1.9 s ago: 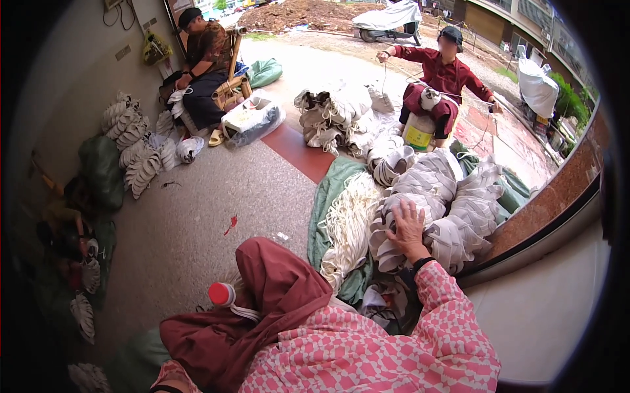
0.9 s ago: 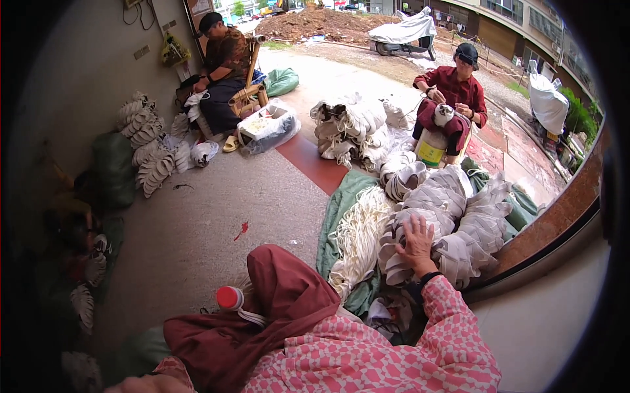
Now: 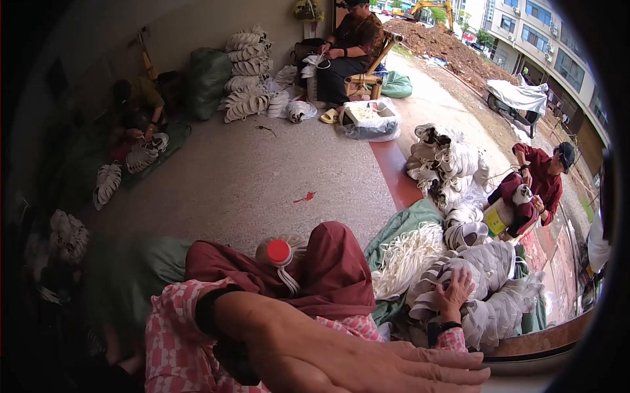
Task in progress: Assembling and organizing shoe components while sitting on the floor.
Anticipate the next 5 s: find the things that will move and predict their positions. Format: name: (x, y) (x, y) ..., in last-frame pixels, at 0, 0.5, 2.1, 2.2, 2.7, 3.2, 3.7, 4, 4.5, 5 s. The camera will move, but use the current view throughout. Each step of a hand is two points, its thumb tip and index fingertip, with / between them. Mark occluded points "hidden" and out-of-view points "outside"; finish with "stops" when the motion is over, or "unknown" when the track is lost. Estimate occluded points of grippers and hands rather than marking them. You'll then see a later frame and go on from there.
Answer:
left hand: outside/(463, 376) (288, 240)/(285, 224) (281, 242)/(283, 243) (282, 241)/(283, 243) (283, 239)/(284, 241) (288, 240)/(288, 244) (299, 245)/(294, 246) (298, 242)/(292, 244) (268, 248)/(267, 240) (210, 320)/(208, 320)
right hand: (439, 288)/(455, 269) (434, 286)/(443, 267) (392, 270)/(390, 272) (383, 277)/(382, 280) (364, 321)/(363, 320) (387, 316)/(387, 314) (486, 286)/(483, 297) (485, 294)/(479, 302) (476, 276)/(478, 268) (349, 243)/(343, 229)

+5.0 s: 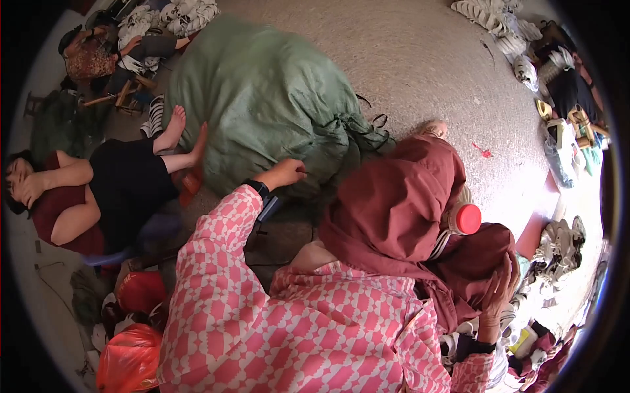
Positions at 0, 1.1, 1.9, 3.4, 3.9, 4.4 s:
large green woven sack: (261, 103) (283, 98) (285, 105) (296, 114) (283, 105) (286, 97)
left hand: (305, 176)/(303, 172) (282, 142)/(288, 120) (293, 140)/(296, 128) (304, 85)/(295, 74) (287, 112)/(277, 107) (294, 112)/(295, 109)
right hand: (499, 273)/(507, 254) (492, 261)/(492, 249) (492, 261)/(490, 250) (492, 261)/(491, 251) (492, 261)/(491, 252) (493, 266)/(492, 255)

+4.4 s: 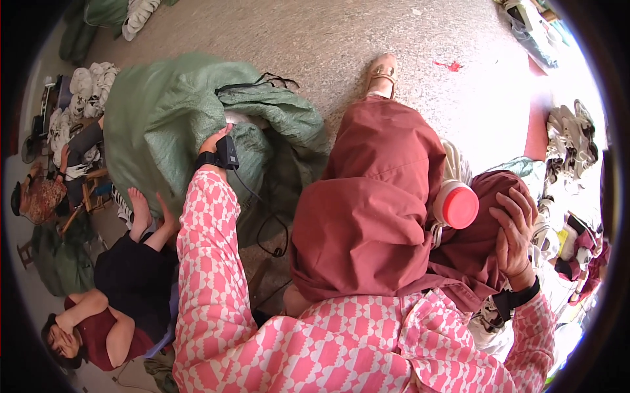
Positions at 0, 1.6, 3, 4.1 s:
large green woven sack: (202, 133) (191, 143) (203, 147) (188, 135)
left hand: (227, 128)/(228, 123) (235, 109)/(235, 106) (209, 43)/(212, 48) (235, 139)/(232, 129)

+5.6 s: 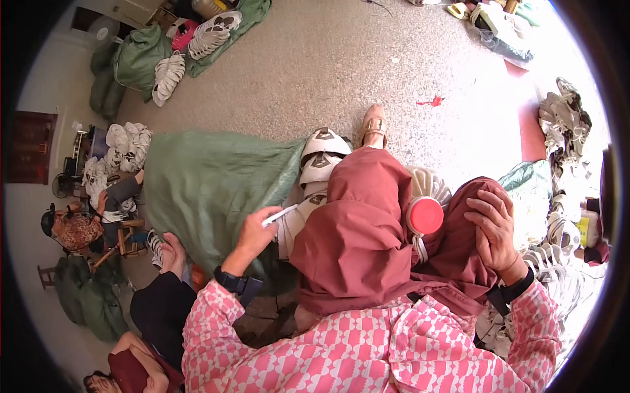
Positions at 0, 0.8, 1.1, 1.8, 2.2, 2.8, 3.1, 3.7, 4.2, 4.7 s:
tied bundle of white shoe uppers: (315, 187) (189, 189) (255, 165) (293, 164) (307, 46) (170, 117) (250, 195) (259, 179) stops
left hand: (271, 222)/(278, 208) (165, 228)/(167, 230) (227, 194)/(226, 197) (270, 146)/(269, 141) (233, 4)/(233, 10) (92, 69)/(90, 81) (285, 219)/(275, 194) (330, 224)/(332, 215) (286, 314)/(292, 310) (303, 175)/(301, 160)
right hand: (481, 229)/(474, 217) (484, 223)/(476, 213) (476, 225)/(473, 210) (357, 291)/(327, 280) (370, 286)/(346, 276) (372, 285)/(349, 279) (369, 283)/(348, 278) (380, 329)/(349, 322) (366, 295)/(347, 292) (367, 292)/(350, 284)

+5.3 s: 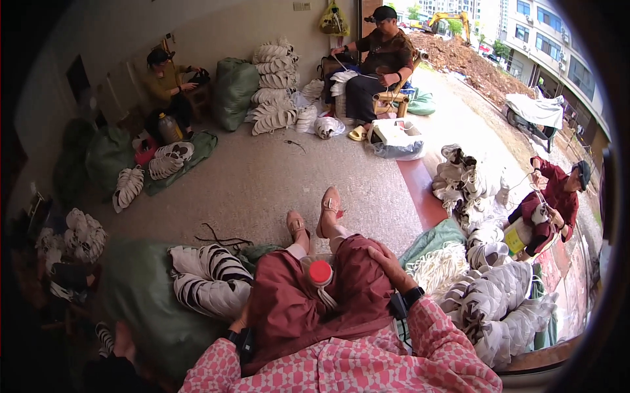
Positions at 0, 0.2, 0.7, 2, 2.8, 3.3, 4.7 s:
left hand: (270, 280)/(282, 283) (271, 283)/(283, 286) (271, 293)/(280, 295) (279, 285)/(275, 270) (260, 299)/(261, 293) (236, 326)/(236, 324) (227, 278)/(228, 285)
right hand: (371, 249)/(367, 241) (374, 251)/(362, 247) (368, 256)/(358, 257) (363, 256)/(363, 240) stops

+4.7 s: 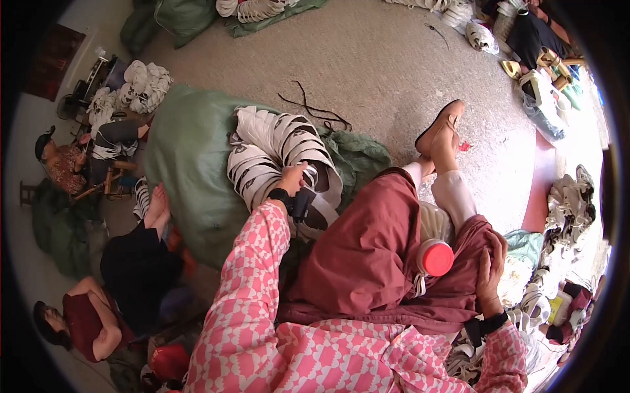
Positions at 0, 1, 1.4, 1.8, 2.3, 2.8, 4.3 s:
tied bundle of white shoe uppers: (283, 162) (313, 154) (314, 153) (314, 152) (313, 153) (315, 158) (317, 150)
left hand: (308, 161)/(306, 167) (326, 171)/(321, 167) (323, 162)/(322, 165) (325, 162)/(325, 167) (324, 165)/(327, 169) (313, 157)/(316, 164) (351, 178)/(342, 168)

